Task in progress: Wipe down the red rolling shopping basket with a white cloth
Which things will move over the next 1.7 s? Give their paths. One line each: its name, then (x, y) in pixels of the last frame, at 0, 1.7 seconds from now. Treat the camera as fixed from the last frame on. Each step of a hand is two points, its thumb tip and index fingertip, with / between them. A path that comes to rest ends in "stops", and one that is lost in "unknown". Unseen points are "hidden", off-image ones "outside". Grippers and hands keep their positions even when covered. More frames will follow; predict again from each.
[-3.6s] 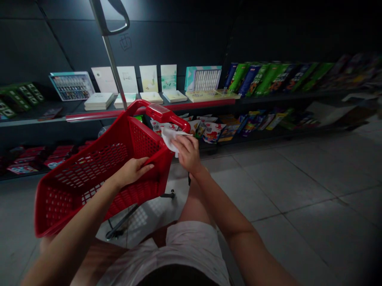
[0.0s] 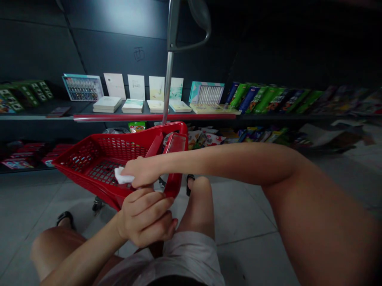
red rolling shopping basket: (122, 163) (135, 166)
white cloth: (124, 176) (183, 150)
left hand: (171, 218)/(167, 218) (120, 215)/(119, 169)
right hand: (135, 186)/(131, 189) (192, 145)/(175, 146)

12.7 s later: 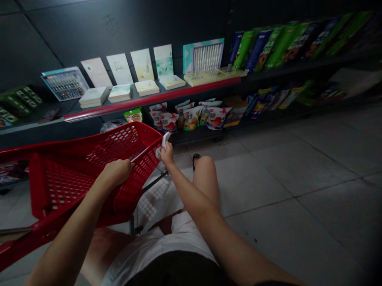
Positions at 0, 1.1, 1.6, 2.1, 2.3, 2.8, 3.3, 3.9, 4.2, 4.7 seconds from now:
white cloth: hidden (128, 207) (126, 206) (122, 205) (143, 169) (159, 144) (166, 152) (159, 139) (173, 149) (169, 143)
left hand: (134, 164)/(128, 169) (134, 163)/(129, 167) (136, 160)/(131, 164) (132, 163)/(128, 167) (131, 167)/(129, 168) (142, 166)/(137, 170) (136, 178)/(129, 181) (162, 185)/(153, 181) (169, 185)/(160, 184) (165, 185)/(158, 186)

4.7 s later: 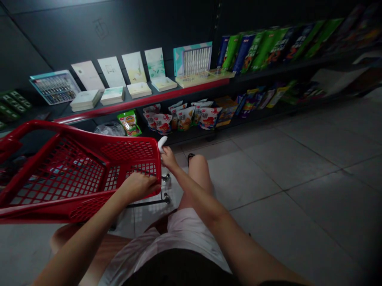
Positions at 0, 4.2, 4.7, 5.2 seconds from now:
red rolling shopping basket: (84, 173) (98, 176) (99, 175) (98, 180)
left hand: (158, 185)/(151, 186) (162, 204)/(152, 201) (161, 202)/(155, 202) (164, 204)/(155, 202)

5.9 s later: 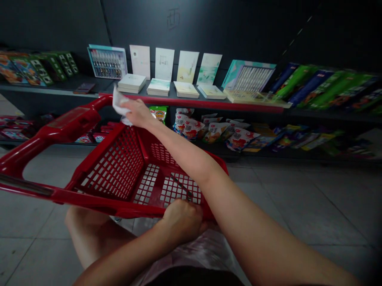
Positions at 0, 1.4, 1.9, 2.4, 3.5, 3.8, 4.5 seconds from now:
white cloth: (121, 105) (148, 141) (149, 140) (151, 139) (158, 94) (115, 97) (213, 155)
left hand: (210, 223)/(195, 217) (209, 222)/(191, 213) (208, 222)/(191, 212) (210, 222)/(192, 213) (211, 224)/(194, 216) (211, 224)/(195, 220) (205, 220)/(187, 214)
right hand: (128, 116)/(120, 111) (150, 147)/(147, 147) unknown

